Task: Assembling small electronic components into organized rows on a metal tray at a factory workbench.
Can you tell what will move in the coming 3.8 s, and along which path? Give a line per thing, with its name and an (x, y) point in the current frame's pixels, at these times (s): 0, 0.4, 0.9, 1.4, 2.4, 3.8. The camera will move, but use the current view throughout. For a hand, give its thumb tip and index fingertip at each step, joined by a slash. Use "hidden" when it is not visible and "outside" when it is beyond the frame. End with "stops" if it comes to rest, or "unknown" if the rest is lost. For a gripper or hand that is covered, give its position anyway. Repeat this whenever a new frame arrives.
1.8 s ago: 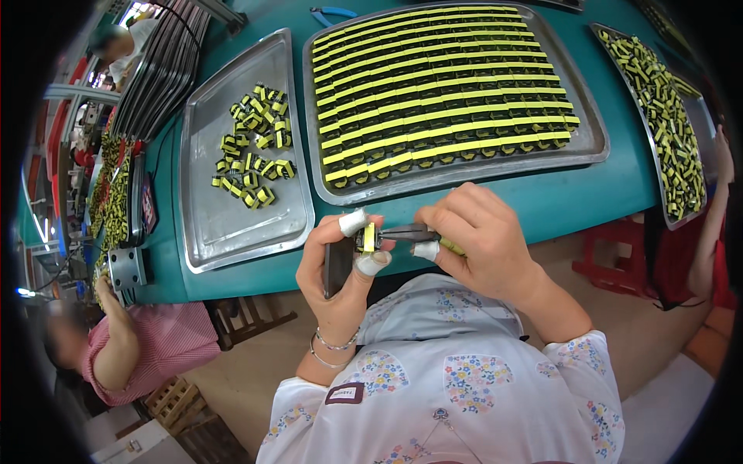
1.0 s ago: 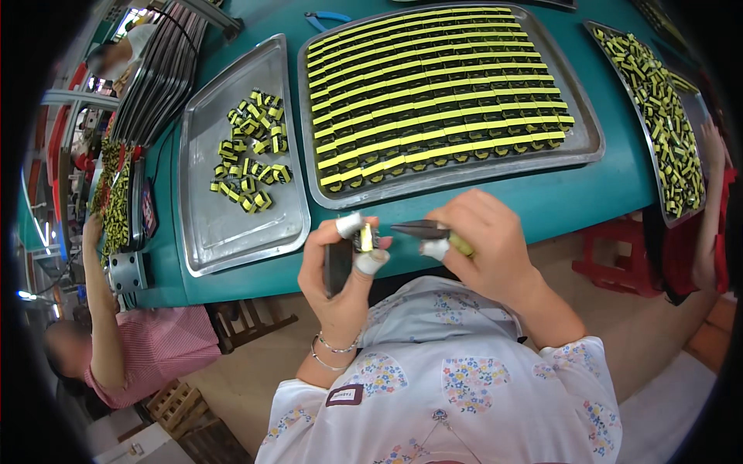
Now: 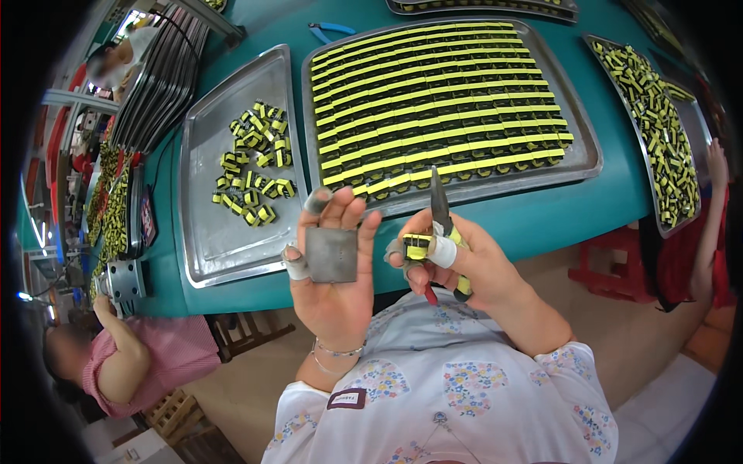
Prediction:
yellow-handled needle-nose pliers: (443, 230) (433, 264) (427, 276) (428, 273) (449, 327) (613, 136)
small yellow and black transformer: (416, 247) (388, 259) (388, 265) (390, 269) (434, 301) hidden
small square metal plate: (331, 255) (354, 261) (370, 268) (376, 271) (433, 276) (295, 269)
left hand: (275, 253)/(321, 199) (277, 270)/(344, 179) (310, 290)/(359, 181) (321, 295)/(369, 185) (403, 268)/(445, 219) (297, 253)/(294, 231)
right hand: (427, 245)/(404, 235) (415, 274)/(389, 245) (421, 278)/(389, 253) (423, 281)/(395, 261) (460, 304)/(445, 295) (606, 144)/(607, 128)

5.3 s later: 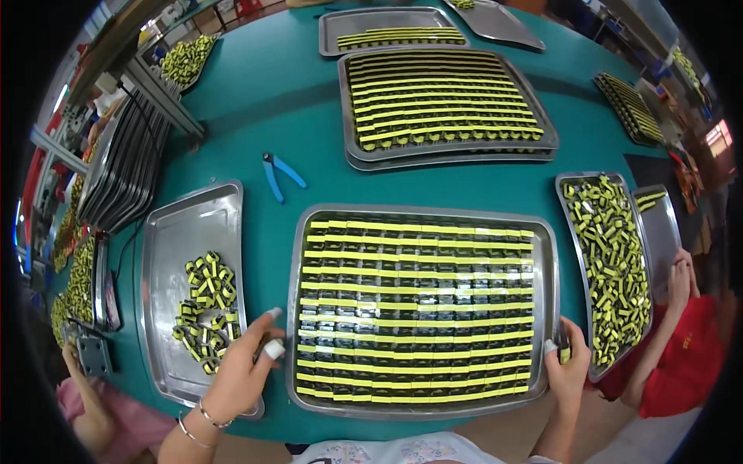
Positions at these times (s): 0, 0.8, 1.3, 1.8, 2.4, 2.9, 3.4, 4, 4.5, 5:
yellow-handled needle-nose pliers: (562, 340) (568, 319) (424, 220) (396, 216) (397, 216) (396, 217) (393, 215) (389, 216) (387, 211) (282, 290)
small square metal plate: (260, 351) (254, 330) (251, 315) (233, 344) (234, 350) (234, 348) (235, 350) (234, 352) (234, 349) (248, 438)
metal tray with rows of yellow components: (418, 311) (426, 285) (431, 315) stops
left hand: (272, 349)/(274, 314) (292, 303)/(294, 284) (263, 310)/(278, 301) (255, 335)/(266, 310) (250, 345)/(264, 319) (255, 342)/(266, 318) (255, 343)/(267, 319) (248, 343)/(262, 324) (247, 340)/(262, 322) (260, 426)/(268, 406)
right hand: (552, 346)/(561, 321) (564, 328)/(573, 310) (431, 235)/(436, 212) (412, 227)/(405, 207) (412, 228)/(408, 208) (412, 226)/(407, 208) (413, 224)/(406, 206) (411, 223)/(400, 204) (405, 219)/(401, 202) (311, 296)/(292, 285)

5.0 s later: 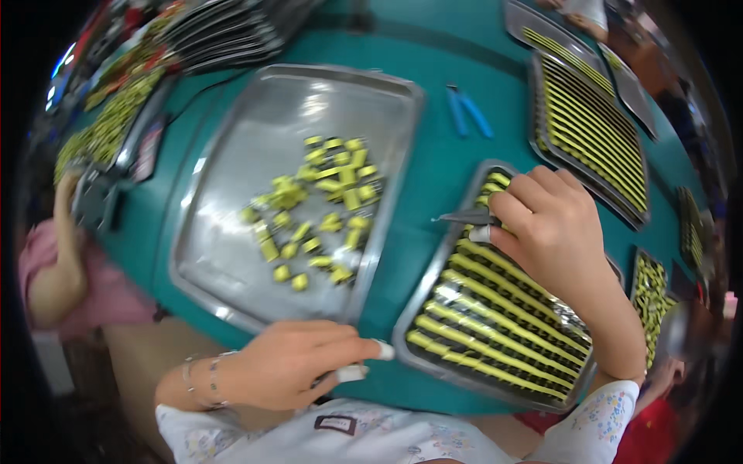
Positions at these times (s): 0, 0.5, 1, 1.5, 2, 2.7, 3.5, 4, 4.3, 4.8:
yellow-handled needle-nose pliers: (476, 217) (216, 354) (219, 330) (229, 317) (226, 320) (219, 322) (275, 334) (317, 364) (326, 371) (340, 370)
small square metal plate: (320, 378) (296, 426) (295, 417) (226, 380) (251, 371) (251, 370) (251, 369) (250, 367) (226, 368) (208, 359)
left hand: (342, 366)/(377, 343) (312, 433)/(329, 423) (305, 425)/(326, 413) (228, 363)/(221, 353) (253, 354)/(241, 343) (280, 351)/(267, 332) (250, 361)/(247, 349) (245, 351)/(243, 341) (229, 350)/(215, 340) (216, 342)/(200, 331)
right hand: (499, 236)/(509, 218) (230, 343)/(225, 342) (225, 315)/(220, 311) (238, 307)/(235, 297) (242, 310)/(238, 294) (235, 312)/(234, 295) (310, 330)/(290, 320) (357, 362)/(341, 359) (364, 369)/(347, 368) (379, 369)/(364, 368)

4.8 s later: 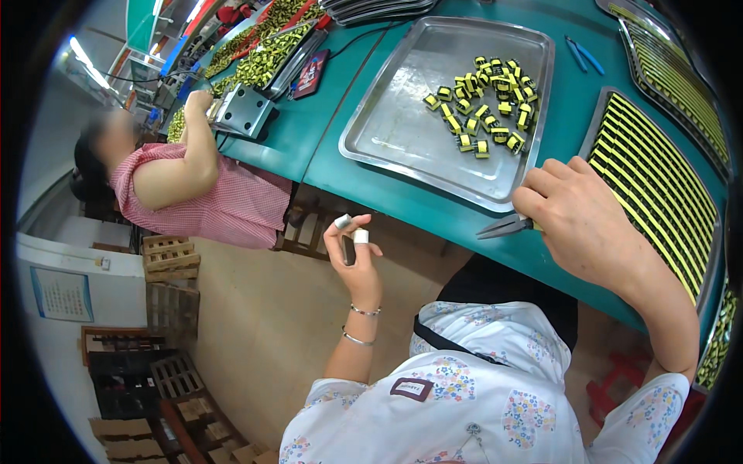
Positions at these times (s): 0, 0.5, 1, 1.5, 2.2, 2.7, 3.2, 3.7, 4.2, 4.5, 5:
yellow-handled needle-nose pliers: (513, 224) (576, 247) (675, 294) (694, 352) (699, 333) (694, 314) hidden hidden hidden hidden hidden
small square metal plate: (348, 249) (362, 249) (367, 265) (400, 174) hidden hidden hidden hidden hidden hidden hidden
metal tray with rows of yellow components: (654, 182) (654, 182) (654, 182) (639, 210) (641, 217) (634, 213) (670, 152) (679, 94) (678, 96) (677, 96) (698, 96)
left hand: (363, 232)/(349, 218) (374, 236)/(366, 222) (378, 242)/(385, 223) (439, 167)/(447, 146) (582, 128)/(574, 122) (577, 126)/(570, 132) (602, 57)/(601, 69) (624, 26)/(622, 33) (621, 27)/(614, 31) (618, 24)/(618, 32) (646, 14)/(646, 23)
right hand: (549, 225)/(539, 214) (600, 249)/(593, 238) (671, 303)/(671, 279) (692, 337)/(696, 325) (698, 328)/(704, 320) (691, 320)/(697, 314) unknown

